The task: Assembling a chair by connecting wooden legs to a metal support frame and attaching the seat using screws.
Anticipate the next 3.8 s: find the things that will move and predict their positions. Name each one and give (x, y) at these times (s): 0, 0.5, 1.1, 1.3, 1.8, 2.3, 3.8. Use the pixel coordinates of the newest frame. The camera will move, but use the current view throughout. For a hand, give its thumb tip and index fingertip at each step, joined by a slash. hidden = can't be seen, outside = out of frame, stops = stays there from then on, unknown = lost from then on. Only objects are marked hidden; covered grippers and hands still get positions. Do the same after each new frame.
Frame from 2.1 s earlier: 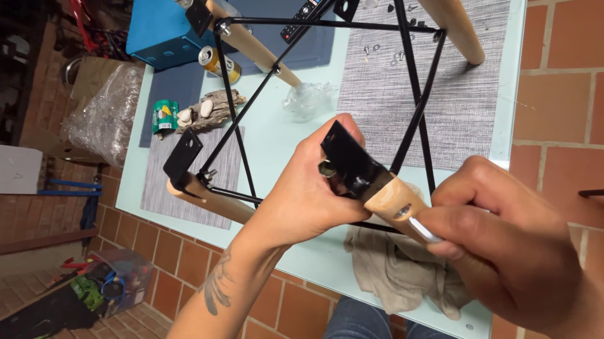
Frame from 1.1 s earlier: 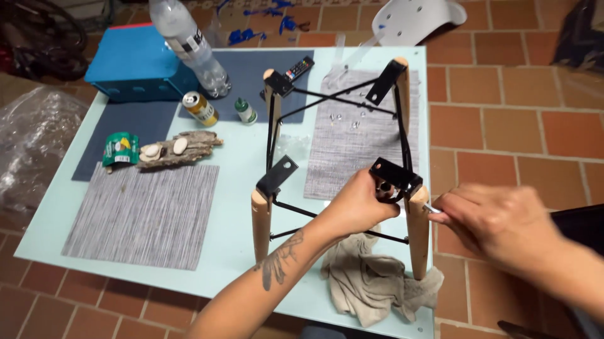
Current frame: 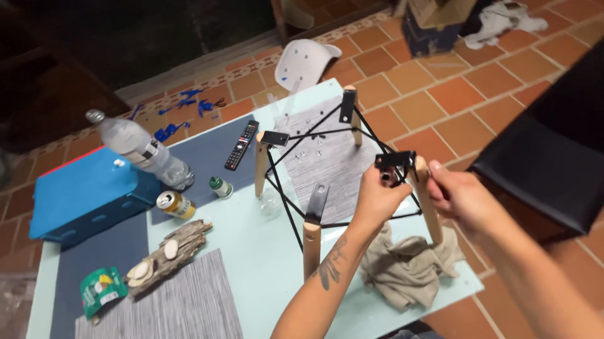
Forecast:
silver hex key: hidden (422, 170) (431, 163) (423, 155) (420, 158) (423, 157) hidden
small metal socket wrench: (386, 177) (371, 179) (368, 182) (361, 185) (343, 174) (344, 171) (249, 332)
left hand: (409, 186)/(409, 164) (408, 183)/(390, 165) (393, 174)/(374, 180) (393, 176)/(369, 178) (378, 161)/(355, 170) (378, 156)/(356, 168) (269, 314)/(254, 318)
right hand: (437, 164)/(443, 196) (431, 167)/(430, 195) (420, 174)/(414, 168) (407, 172)/(405, 160) (405, 167)/(412, 164) (403, 176)/(405, 160) (335, 263)/(333, 263)

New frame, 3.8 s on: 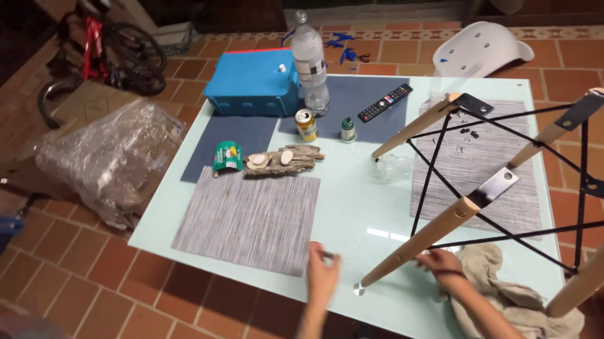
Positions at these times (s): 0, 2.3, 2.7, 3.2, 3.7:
small metal socket wrench: (327, 255) hidden (347, 188) stops
right hand: (419, 252)/(416, 252) outside outside unknown

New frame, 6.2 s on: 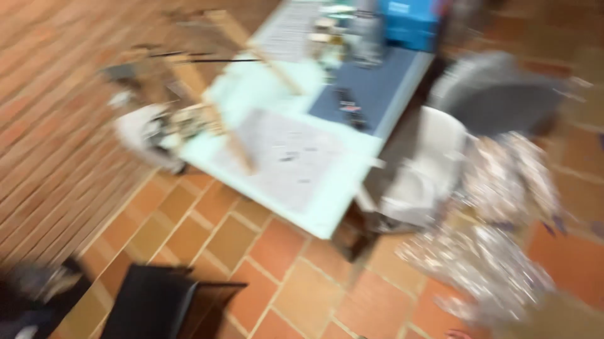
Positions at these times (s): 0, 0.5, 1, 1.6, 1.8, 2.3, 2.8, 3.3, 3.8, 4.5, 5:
silver screw: hidden hidden (283, 146) (285, 124) (266, 94) (199, 49) (185, 47) (171, 44) (174, 45) (187, 52) (185, 50)

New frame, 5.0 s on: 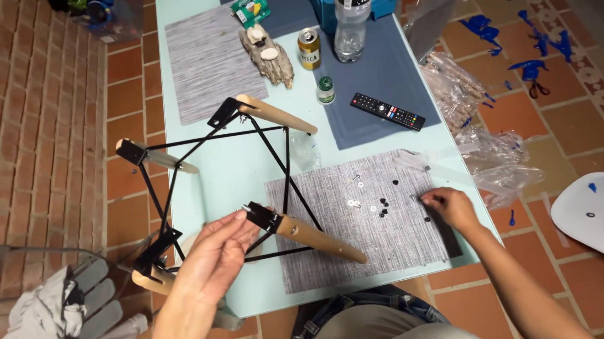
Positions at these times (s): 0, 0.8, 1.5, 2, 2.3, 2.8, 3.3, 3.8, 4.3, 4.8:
silver screw: (246, 208) (263, 197) (265, 205) (264, 197) (261, 192) hidden hidden hidden hidden (296, 174)
small metal washer: hidden (375, 200) (366, 177) (262, 192) (255, 191) hidden hidden hidden hidden (294, 178)
left hand: (240, 215)/(251, 212) (257, 205)/(269, 199) (257, 213)/(268, 204) (254, 200)/(275, 198) (253, 197)/(274, 194) (271, 189)/(285, 186) (267, 180)/(281, 170) (267, 192)/(282, 172) (277, 194)/(291, 174) (284, 177)/(303, 161)
right hand: (423, 202)/(424, 197) (376, 204)/(373, 196) (364, 179)/(368, 175) (263, 193)/(259, 188) (259, 191)/(256, 189) (271, 186)/(275, 184) (289, 190)/(293, 181) (281, 205)/(289, 193) (285, 188)/(296, 181) (314, 174)/(297, 172)

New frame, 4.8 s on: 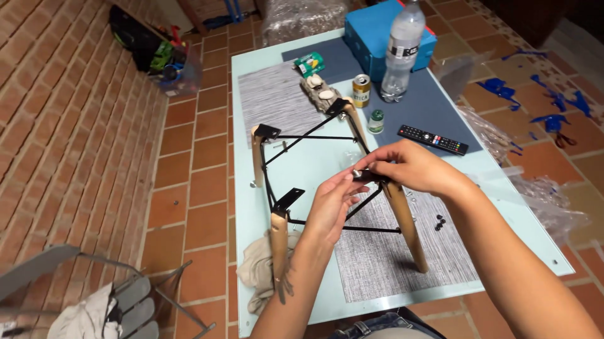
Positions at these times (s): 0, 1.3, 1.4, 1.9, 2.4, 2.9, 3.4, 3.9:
chair base with wooden legs and black metal frame: (323, 179) (326, 178) (324, 178) (344, 187) outside outside outside outside
silver screw: (357, 174) (356, 175) (356, 176) (402, 200) outside outside outside outside
small metal washer: (357, 175) (356, 177) (356, 178) (536, 264) outside outside hidden hidden
left hand: (349, 174)/(362, 166) (357, 179)/(364, 175) (359, 181)/(365, 176) (405, 210)/(417, 200) outside outside outside outside
right hand: (373, 169)/(360, 169) (344, 122)/(351, 85) (337, 123)/(336, 97) (385, 104)/(389, 94) outside outside outside outside

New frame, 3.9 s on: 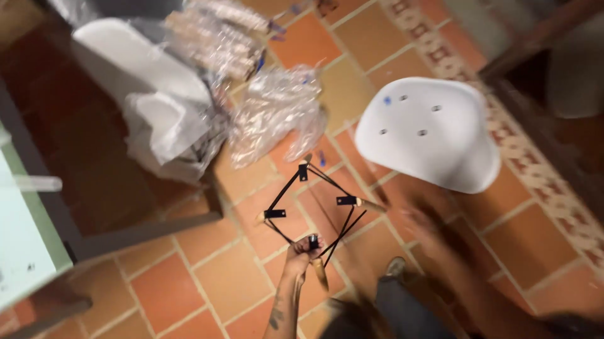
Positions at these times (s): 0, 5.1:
chair base with wooden legs and black metal frame: (310, 212) (268, 222)
silver screw: (312, 239) (278, 217)
left hand: (318, 249)/(310, 245) (285, 221)/(280, 215)

